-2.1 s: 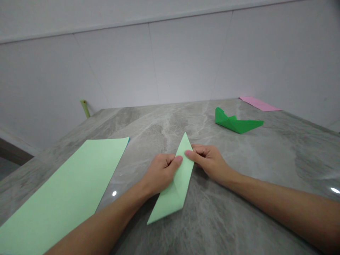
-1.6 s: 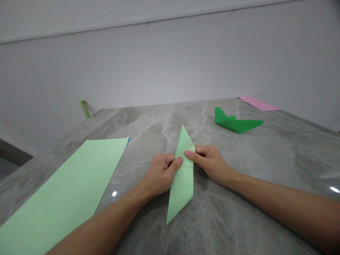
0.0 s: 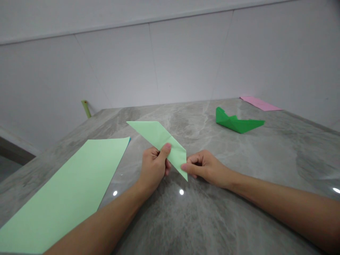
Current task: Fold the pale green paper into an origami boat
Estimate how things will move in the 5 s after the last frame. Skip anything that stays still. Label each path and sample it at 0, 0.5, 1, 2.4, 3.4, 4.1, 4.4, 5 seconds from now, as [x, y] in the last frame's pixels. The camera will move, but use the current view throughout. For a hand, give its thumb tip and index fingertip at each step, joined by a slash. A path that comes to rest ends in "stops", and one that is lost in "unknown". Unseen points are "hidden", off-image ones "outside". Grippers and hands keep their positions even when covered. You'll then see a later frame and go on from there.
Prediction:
pale green origami boat: [161, 140] [167, 137] [176, 141] [176, 176] [169, 196] [166, 211] [170, 192] [169, 201]
left hand: [170, 144]/[169, 167] [181, 148]/[179, 163] [187, 158]/[179, 175] [185, 156]/[178, 169] [193, 172]/[181, 179] [194, 180]/[181, 187] [192, 175]/[189, 184] [188, 162]/[177, 174]
right hand: [181, 168]/[196, 177] [182, 170]/[194, 175] [186, 160]/[198, 168] [185, 167]/[197, 173] [186, 159]/[197, 168] [187, 158]/[195, 164] [193, 147]/[199, 156] [187, 153]/[191, 160]

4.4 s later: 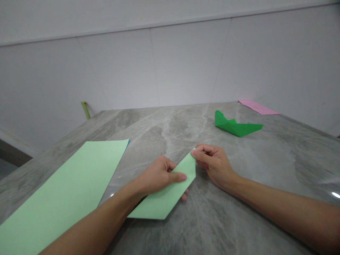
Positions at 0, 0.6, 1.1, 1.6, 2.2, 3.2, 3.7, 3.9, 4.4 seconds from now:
pale green origami boat: [169, 196] [168, 206] [168, 203] [182, 190] [181, 183] [182, 168] [183, 156] stops
left hand: [191, 179]/[188, 189] [187, 166]/[176, 178] [185, 162]/[175, 175] [188, 168]/[184, 180] [187, 164]/[180, 179] [182, 159]/[176, 174] [176, 151]/[175, 166] [173, 148]/[172, 164] [176, 149]/[174, 164]
right hand: [193, 151]/[198, 160] [186, 156]/[190, 164] [184, 159]/[190, 167] [187, 152]/[192, 162] [185, 156]/[188, 167] [181, 166]/[182, 175] [179, 173]/[187, 186] [180, 171]/[192, 188] [180, 173]/[190, 190]

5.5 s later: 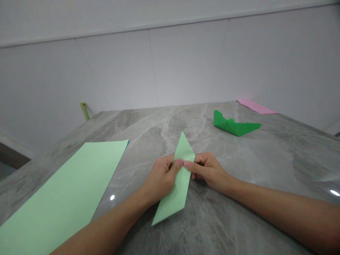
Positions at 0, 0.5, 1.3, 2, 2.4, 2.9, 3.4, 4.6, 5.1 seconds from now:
pale green origami boat: [178, 181] [175, 192] [172, 201] [172, 177] [177, 175] [184, 171] [180, 168] [183, 166] [187, 160]
left hand: [185, 160]/[190, 174] [185, 162]/[189, 178] [193, 171]/[183, 186] [180, 154]/[181, 152] [181, 155]/[183, 149] [182, 170]/[186, 149] [183, 164]/[184, 154] [179, 163]/[183, 158] [183, 156]/[184, 149]
right hand: [184, 163]/[194, 178] [185, 164]/[197, 182] [188, 154]/[189, 166] [184, 163]/[182, 142] [183, 164]/[179, 146] [187, 154]/[185, 147] [187, 152]/[186, 147] [187, 160]/[182, 156] [183, 159]/[181, 161]

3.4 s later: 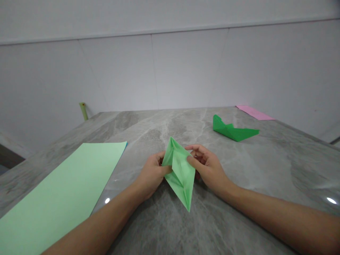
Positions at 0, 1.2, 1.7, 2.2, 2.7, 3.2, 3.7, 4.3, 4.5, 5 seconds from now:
pale green origami boat: [180, 172] [182, 170] [187, 164] [207, 148] [221, 138] [207, 147] [187, 189] [200, 168] [200, 168] [200, 165]
dark green origami boat stack: [233, 132] [233, 132] [233, 132] [233, 132] [229, 137] [206, 139] [169, 160] [179, 175] stops
left hand: [182, 168]/[184, 158] [178, 168]/[182, 162] [182, 160]/[184, 154] [177, 157]/[177, 152] [174, 155]/[175, 153] [171, 152]/[174, 149] [174, 151]/[174, 145] [166, 150]/[180, 152] [170, 153]/[181, 152] [173, 151]/[172, 150]
right hand: [186, 156]/[185, 151] [186, 165]/[181, 160] [182, 163]/[180, 166] unknown

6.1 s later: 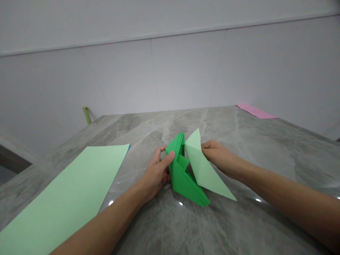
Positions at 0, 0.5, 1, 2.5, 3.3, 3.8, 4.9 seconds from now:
pale green origami boat: [202, 169] [202, 169] [204, 168] [197, 167] [198, 187] [199, 197] [182, 179]
dark green origami boat stack: [183, 175] [183, 174] [182, 175] [189, 173] [191, 181] [191, 180] [195, 195]
left hand: [175, 152]/[173, 149] [176, 153]/[173, 149] [175, 153]/[172, 149] [183, 159]/[176, 146] [186, 169]/[182, 146] [196, 183]/[184, 148] [185, 167]/[184, 157]
right hand: [197, 159]/[200, 164] [196, 159]/[203, 163] [191, 157]/[194, 162] [185, 166]/[189, 172] [186, 173]/[181, 174] [183, 172]/[177, 172] [184, 167]/[181, 168]

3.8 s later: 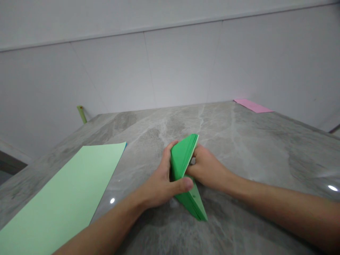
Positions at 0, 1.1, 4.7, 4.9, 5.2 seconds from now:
pale green origami boat: [194, 191] [178, 174] hidden [156, 166] [156, 166]
dark green origami boat stack: [184, 174] [190, 189] hidden [163, 178] [164, 177]
left hand: [192, 178]/[180, 143] [181, 162]/[180, 152] unknown
right hand: [179, 168]/[173, 168] [180, 162]/[178, 163] [174, 168]/[186, 176] [173, 169]/[187, 179] [172, 173]/[185, 179]

